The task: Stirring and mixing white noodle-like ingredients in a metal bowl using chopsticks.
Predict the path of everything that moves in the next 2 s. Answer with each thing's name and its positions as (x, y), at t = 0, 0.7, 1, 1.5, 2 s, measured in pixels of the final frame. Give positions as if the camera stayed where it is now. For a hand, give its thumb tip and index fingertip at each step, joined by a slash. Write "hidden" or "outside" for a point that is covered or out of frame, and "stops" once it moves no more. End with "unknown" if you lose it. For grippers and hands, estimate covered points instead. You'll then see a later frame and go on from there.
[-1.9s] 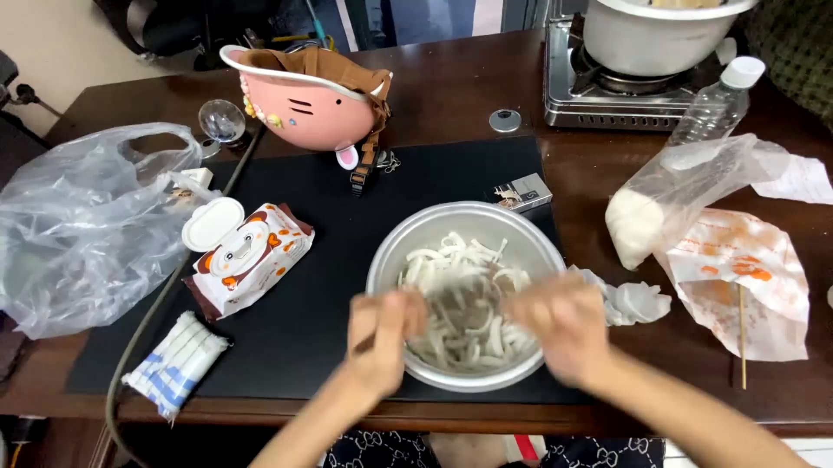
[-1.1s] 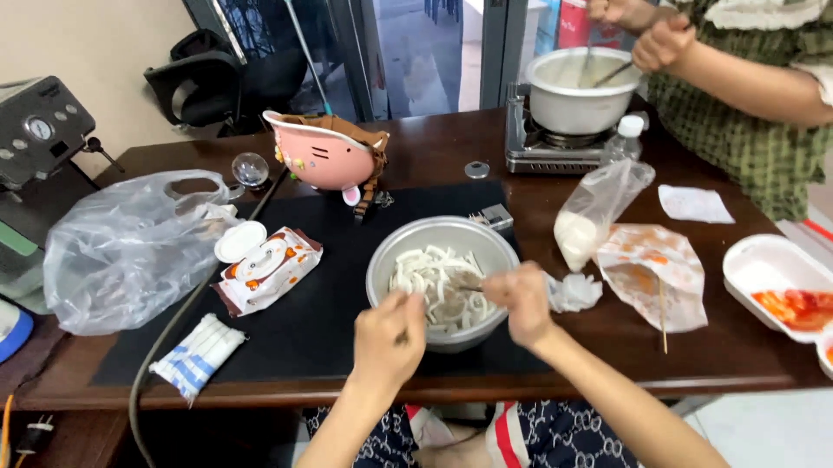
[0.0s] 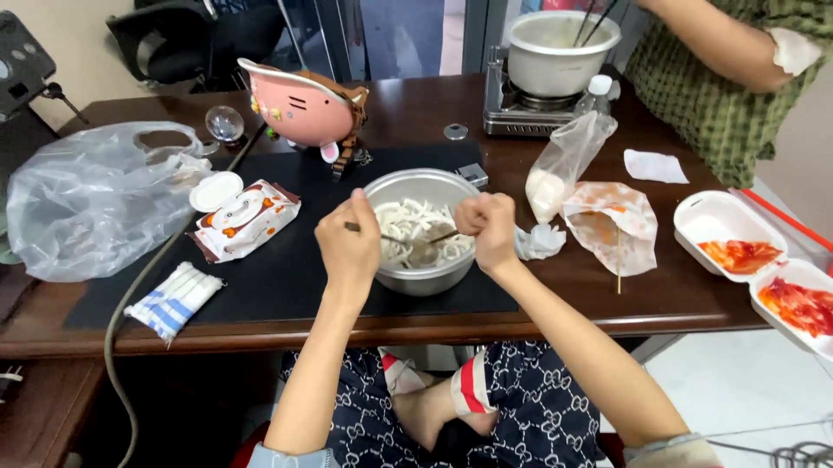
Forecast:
dark chopstick: (377, 234) (376, 237) (371, 221) (370, 205) (355, 196)
dark chopstick: (452, 234) (448, 220) (466, 240) (468, 176) (481, 194)
left hand: (355, 192)/(372, 236) (361, 202)/(375, 250) (336, 205)/(368, 246) (341, 172)/(355, 219) (320, 152)/(335, 206)
right hand: (479, 192)/(492, 230) (494, 199)/(498, 242) (475, 217)/(493, 253) (528, 166)/(530, 199) (528, 156)/(535, 181)

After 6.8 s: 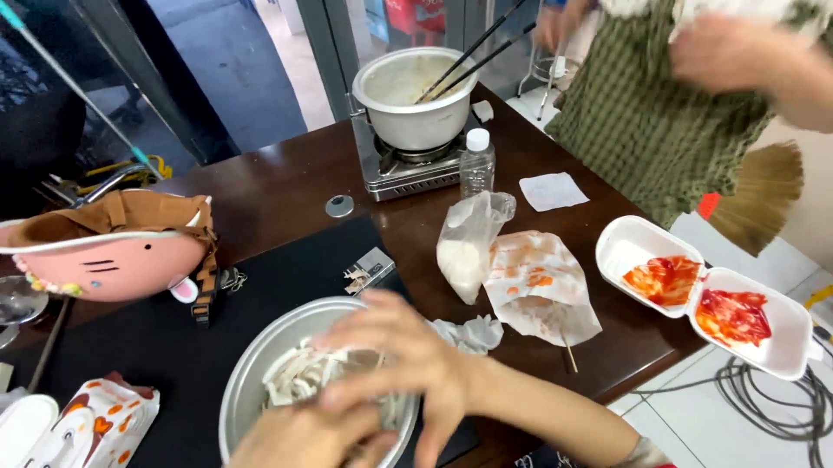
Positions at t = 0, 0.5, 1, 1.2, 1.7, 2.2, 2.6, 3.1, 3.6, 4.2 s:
dark chopstick: hidden (307, 395) (310, 351) (285, 326) (217, 370) (193, 368) (223, 448) (297, 359) (234, 418) (294, 343)
dark chopstick: hidden (310, 401) (310, 357) (279, 331) (211, 379) (186, 377) (217, 457) (287, 365) (223, 430) (287, 352)
metal bowl of white noodle-like strips: (319, 387) (332, 396) (332, 396) (334, 397) (346, 404) (349, 405) (348, 399) (347, 406) stops
left hand: (377, 438)/(359, 435) (308, 412)/(320, 406) (319, 362)/(323, 363) (288, 328)/(292, 332) (235, 366)/(255, 369) (221, 362)/(237, 365) (258, 440)/(286, 449) (332, 378)/(346, 368) (255, 408)/(281, 413) (326, 344)/(341, 342)
right hand: (415, 449)/(328, 396) (396, 280)/(358, 292) (389, 293)/(354, 313) (391, 295)/(357, 311) (398, 295)/(369, 314) (397, 298)/(371, 315) (395, 299)/(362, 316) (396, 303)/(370, 327) (393, 304)/(365, 324) (399, 301)/(368, 326)

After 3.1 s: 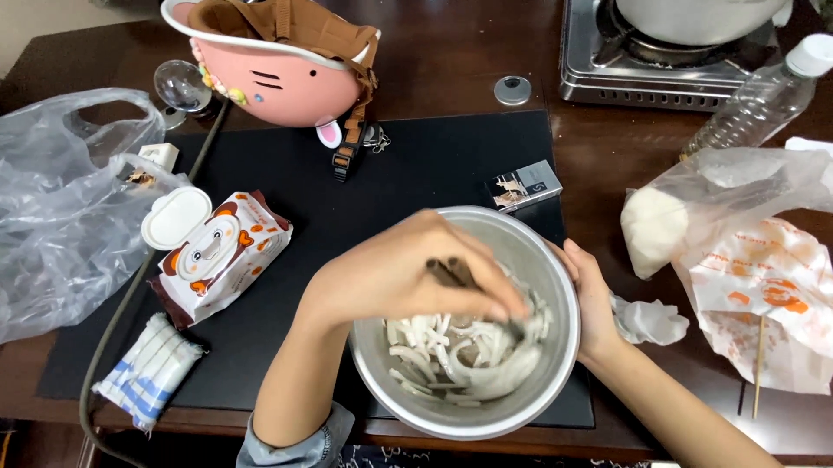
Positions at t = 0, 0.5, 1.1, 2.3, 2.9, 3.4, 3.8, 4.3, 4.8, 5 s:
dark chopstick: (469, 281) (376, 305) (467, 259) (408, 233) (476, 326) (408, 291) (464, 357) (434, 269) (481, 375) (501, 303)
dark chopstick: (454, 282) (363, 313) (456, 265) (396, 241) (461, 324) (398, 297) (450, 352) (424, 276) (468, 376) (488, 307)
left hand: (507, 325)/(525, 320) (399, 305)/(421, 321) (509, 279)/(526, 283) (437, 234)/(459, 239) (523, 353)/(544, 361) (428, 290)/(448, 302) (504, 380)/(522, 402) (459, 268)/(473, 270) (503, 388)/(528, 419) (540, 321)/(566, 340)
right hand: (562, 241)/(515, 251) (560, 241)/(510, 246) (567, 240)/(512, 248) (566, 241)/(513, 242) (565, 244)/(508, 246) (568, 241)/(510, 244) (568, 237)/(508, 242) (571, 239)/(509, 240) (575, 237)/(510, 239) (579, 233)/(515, 234)

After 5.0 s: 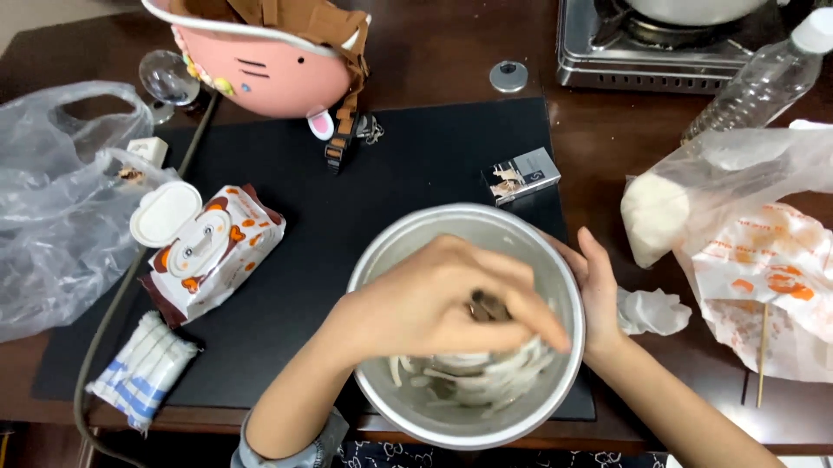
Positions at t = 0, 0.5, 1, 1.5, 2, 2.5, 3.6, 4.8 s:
dark chopstick: (493, 307) (382, 234) (451, 283) (402, 283) (470, 290) (414, 249) (380, 316) (462, 343)
dark chopstick: (479, 311) (371, 238) (438, 283) (391, 291) (457, 295) (403, 256) (366, 320) (456, 349)
metal bowl of white noodle-like strips: (465, 326) (458, 336) (461, 331) (459, 329) (469, 344) (464, 340) (468, 333) (467, 340)
left hand: (534, 325)/(562, 345) (414, 226)/(433, 228) (520, 309)/(552, 307) (428, 274)/(466, 288) (528, 344)/(554, 325) (471, 253)/(466, 270) (455, 324)/(446, 350) (492, 374)/(508, 362)
right hand: (576, 229)/(510, 231) (573, 237)/(504, 239) (576, 234)/(507, 236) (571, 232)/(505, 240) (572, 236)/(502, 251) (580, 234)/(507, 243) (579, 236)/(506, 243) (577, 226)/(503, 234)

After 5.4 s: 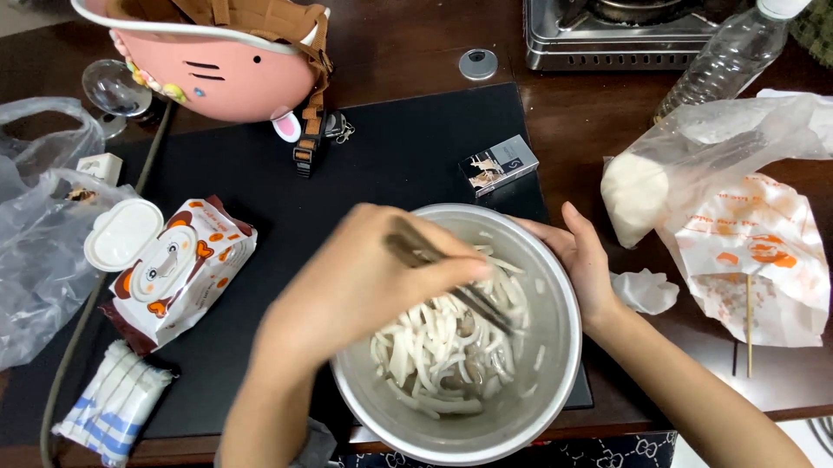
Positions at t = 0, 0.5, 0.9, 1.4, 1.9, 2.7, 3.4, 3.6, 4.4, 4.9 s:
dark chopstick: (456, 273) (336, 402) (430, 293) (468, 429) (379, 295) (442, 438) (435, 369) (426, 444) (365, 390) (460, 290)
dark chopstick: (448, 282) (325, 416) (418, 305) (453, 439) (368, 309) (425, 450) (424, 377) (406, 448) (336, 410) (449, 294)
left hand: (489, 272)/(495, 272) (402, 374)/(374, 400) (485, 288)/(459, 319) (482, 421)/(454, 430) (445, 265)/(381, 321) (459, 435)/(454, 439) (453, 467)/(413, 448) (445, 435)/(476, 450) (389, 368)/(431, 371) (524, 335)/(554, 316)

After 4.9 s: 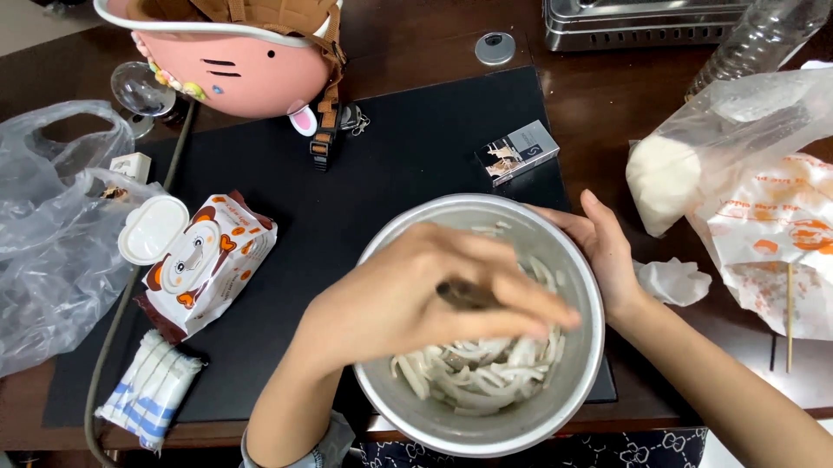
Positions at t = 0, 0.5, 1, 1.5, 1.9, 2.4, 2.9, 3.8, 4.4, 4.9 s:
dark chopstick: (471, 294) (373, 352) (469, 293) (426, 449) (420, 259) (436, 385) (422, 407) (401, 239) (393, 289) (388, 442)
dark chopstick: (459, 298) (360, 360) (455, 297) (410, 451) (407, 266) (427, 396) (418, 416) (392, 251) (380, 300) (366, 436)
left hand: (538, 342)/(571, 322) (444, 366)/(449, 362) (533, 331)/(553, 313) (481, 451)/(488, 462) (487, 285)/(491, 273) (490, 399)/(528, 422) (458, 459)/(499, 467) (462, 255)/(456, 256) (437, 292)/(431, 310) (423, 449)/(432, 447)

